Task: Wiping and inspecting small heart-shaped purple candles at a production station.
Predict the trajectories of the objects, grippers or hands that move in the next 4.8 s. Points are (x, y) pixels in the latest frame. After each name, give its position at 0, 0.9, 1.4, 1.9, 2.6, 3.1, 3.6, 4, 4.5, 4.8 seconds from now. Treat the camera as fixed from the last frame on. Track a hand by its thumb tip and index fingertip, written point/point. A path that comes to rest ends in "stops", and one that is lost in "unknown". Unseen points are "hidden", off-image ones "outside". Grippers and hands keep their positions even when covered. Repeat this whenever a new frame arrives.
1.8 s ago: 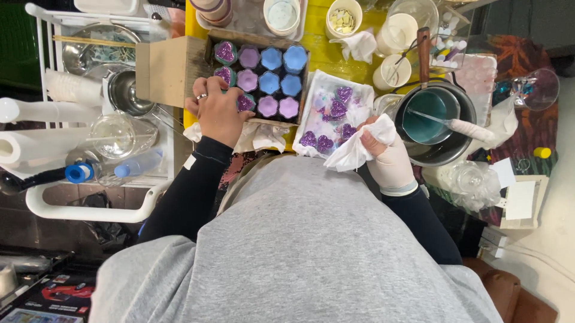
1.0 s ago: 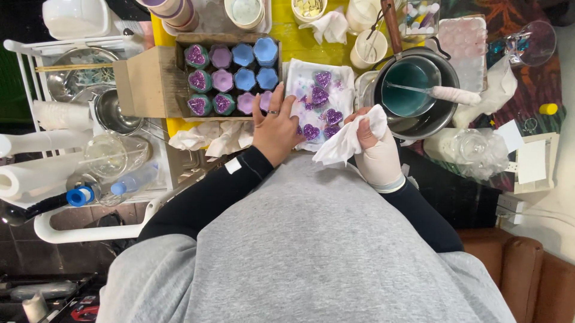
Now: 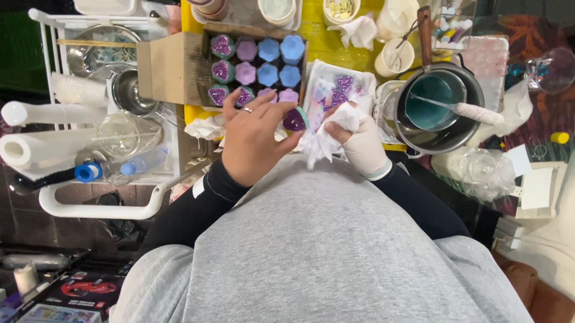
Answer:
crumpled white tissue: (327, 135) (320, 138) (328, 135) (328, 123) (332, 130) (336, 132) (338, 138) (331, 138) (336, 135) (338, 122)
purple glitter heart candle: (295, 119) (299, 133) (304, 133) (302, 122) (300, 127) (310, 130) (308, 130) stops
left hand: (299, 132)/(292, 107) (300, 145)/(302, 115) (305, 148)/(301, 99) (303, 138)/(291, 97) (301, 145)/(304, 108) (303, 141)/(301, 119) (310, 148)/(306, 113) (306, 141)/(310, 110) (309, 151)/(310, 114) (307, 148)/(313, 121)
right hand: (327, 127)/(331, 119) (307, 145)/(318, 115) (318, 139)/(312, 111) (317, 125)/(318, 109) (311, 144)/(321, 110) (308, 140)/(316, 119) (311, 141)/(319, 124) (310, 147)/(311, 114) (313, 145)/(318, 126) (327, 122)/(326, 116)

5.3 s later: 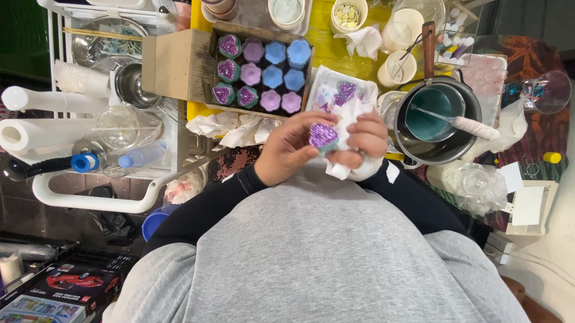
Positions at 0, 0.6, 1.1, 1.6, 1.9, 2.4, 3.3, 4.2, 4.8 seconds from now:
crumpled white tissue: (344, 139) (335, 149) (316, 150) (325, 153) (340, 145) (380, 151) (369, 148) (355, 152) (356, 157)
purple glitter heart candle: (323, 136) (308, 141) (257, 91) (248, 73) (248, 73) (254, 74) stops
purple glitter heart candle: hidden hidden hidden (326, 138) (326, 138) (326, 138) (331, 125) (338, 137) (335, 142)
left hand: (316, 149)/(328, 123) (312, 160)/(314, 132) (268, 104)/(254, 82) (255, 85)/(245, 66) (254, 86)/(243, 68) (328, 146)/(327, 126) (332, 137)/(329, 112) (330, 152)/(336, 121) (329, 153)/(347, 127)
right hand: (320, 153)/(331, 157) (328, 150)/(337, 147) (316, 152)/(324, 146) (324, 153)/(334, 149) (341, 142)/(356, 136) (397, 140)/(414, 138) (380, 137)/(383, 131) (337, 151)/(360, 144) (352, 153)/(364, 153)

